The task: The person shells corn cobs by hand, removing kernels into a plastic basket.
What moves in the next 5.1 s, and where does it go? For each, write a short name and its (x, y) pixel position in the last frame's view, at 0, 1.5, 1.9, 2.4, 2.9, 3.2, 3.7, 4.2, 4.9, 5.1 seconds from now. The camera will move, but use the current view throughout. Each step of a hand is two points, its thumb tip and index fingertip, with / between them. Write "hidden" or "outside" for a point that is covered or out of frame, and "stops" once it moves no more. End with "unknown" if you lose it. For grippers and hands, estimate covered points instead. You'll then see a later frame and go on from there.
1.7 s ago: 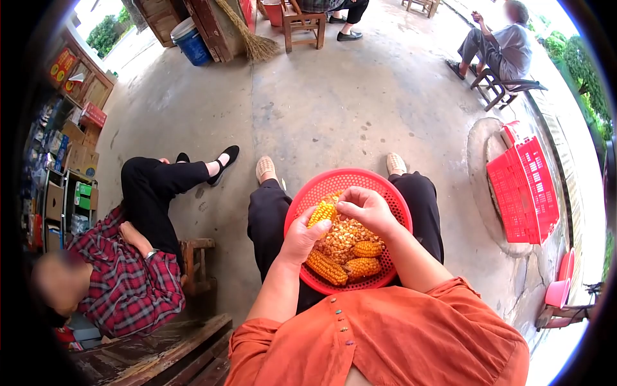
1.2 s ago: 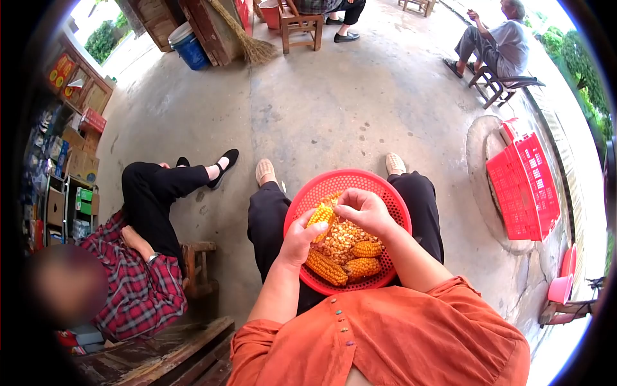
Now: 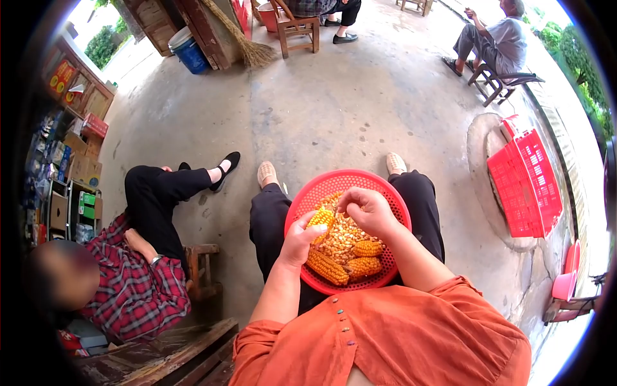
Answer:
left hand: (322, 226)/(328, 211) (327, 226)/(324, 207) (334, 230)/(329, 210) (333, 227)/(328, 210) (321, 227)/(324, 212) (315, 224)/(324, 211) (334, 228)/(328, 207) stops
right hand: (348, 207)/(341, 207) (336, 211)/(336, 208) (341, 217)/(343, 213) (338, 212)/(341, 210) (346, 207)/(338, 207) (343, 206)/(338, 206) (337, 209)/(339, 210) (337, 216)/(339, 214) stops

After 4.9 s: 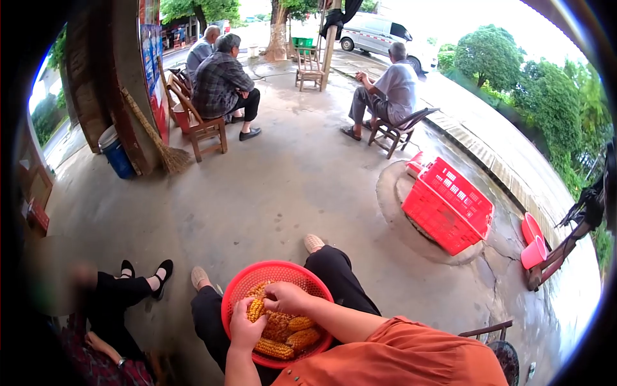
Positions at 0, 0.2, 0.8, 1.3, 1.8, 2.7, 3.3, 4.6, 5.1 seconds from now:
partly shelled yellow corn cob: (255, 309) (256, 307) (252, 305) (248, 307) (250, 308) (250, 305) (253, 307) (251, 306) (251, 297)
left hand: (266, 316)/(253, 301) (266, 316)/(253, 302) (259, 311)/(252, 299) (255, 310)/(251, 299) (256, 310)/(253, 301) (258, 310)/(249, 296) (263, 312)/(253, 298) (263, 312)/(252, 298) (256, 310)/(244, 289)
right hand: (266, 301)/(269, 298) (266, 302)/(270, 299) (264, 297)/(258, 284) (261, 301)/(259, 294) (263, 295)/(260, 294) (263, 292)/(262, 287) (266, 297)/(263, 292) (267, 293)/(261, 287) (255, 306)/(250, 290)

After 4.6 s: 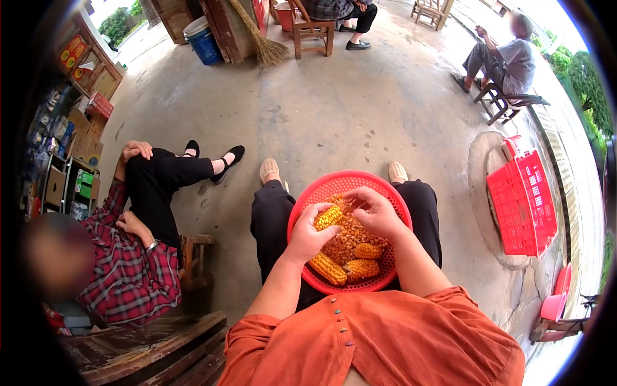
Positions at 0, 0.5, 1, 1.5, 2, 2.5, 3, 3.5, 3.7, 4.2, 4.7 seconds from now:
partly shelled yellow corn cob: (328, 217) (332, 207) (348, 210) (344, 216) (343, 219) (345, 216) (348, 216) (347, 222) (347, 217) (349, 221) (352, 217)
left hand: (339, 228)/(333, 208) (332, 223)/(327, 196) (324, 214)/(323, 201) (330, 221)/(330, 208) (328, 221)/(331, 212) (326, 220)/(331, 206) (334, 223)/(332, 213) (329, 222)/(332, 218) (330, 224)/(335, 212) (334, 227)/(336, 219) (336, 227)/(336, 220)
right hand: (353, 208)/(348, 200) (334, 218)/(334, 199) (348, 215)/(340, 196) (343, 221)/(338, 209) (344, 220)/(338, 212) (346, 212)/(339, 209) (346, 220)/(342, 211) (346, 221)/(340, 214) (349, 216)/(342, 211) (350, 216)/(344, 210) (351, 218)/(348, 211)

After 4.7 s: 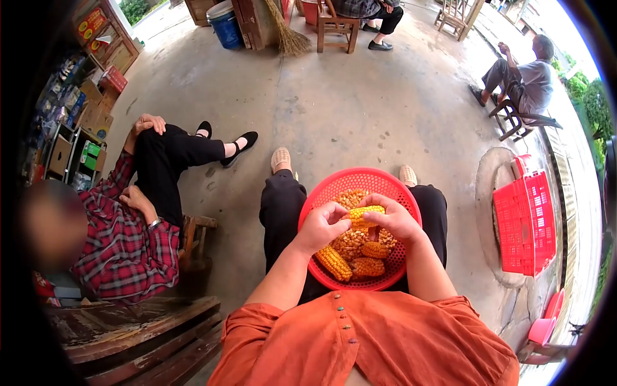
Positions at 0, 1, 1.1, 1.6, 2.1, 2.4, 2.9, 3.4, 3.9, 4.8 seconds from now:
partly shelled yellow corn cob: (365, 214) (362, 218) (363, 215) (363, 216) (364, 216) (362, 217) (361, 221) (360, 219) (354, 217) (351, 213)
right hand: (365, 215)/(363, 208) (362, 214)/(359, 213) (364, 211)/(361, 210) (367, 206)/(361, 207) (367, 203)/(361, 205) (366, 203)/(359, 205) (365, 205)/(360, 209) (364, 204)/(358, 209) (360, 201)/(354, 205) (359, 199)/(354, 202)

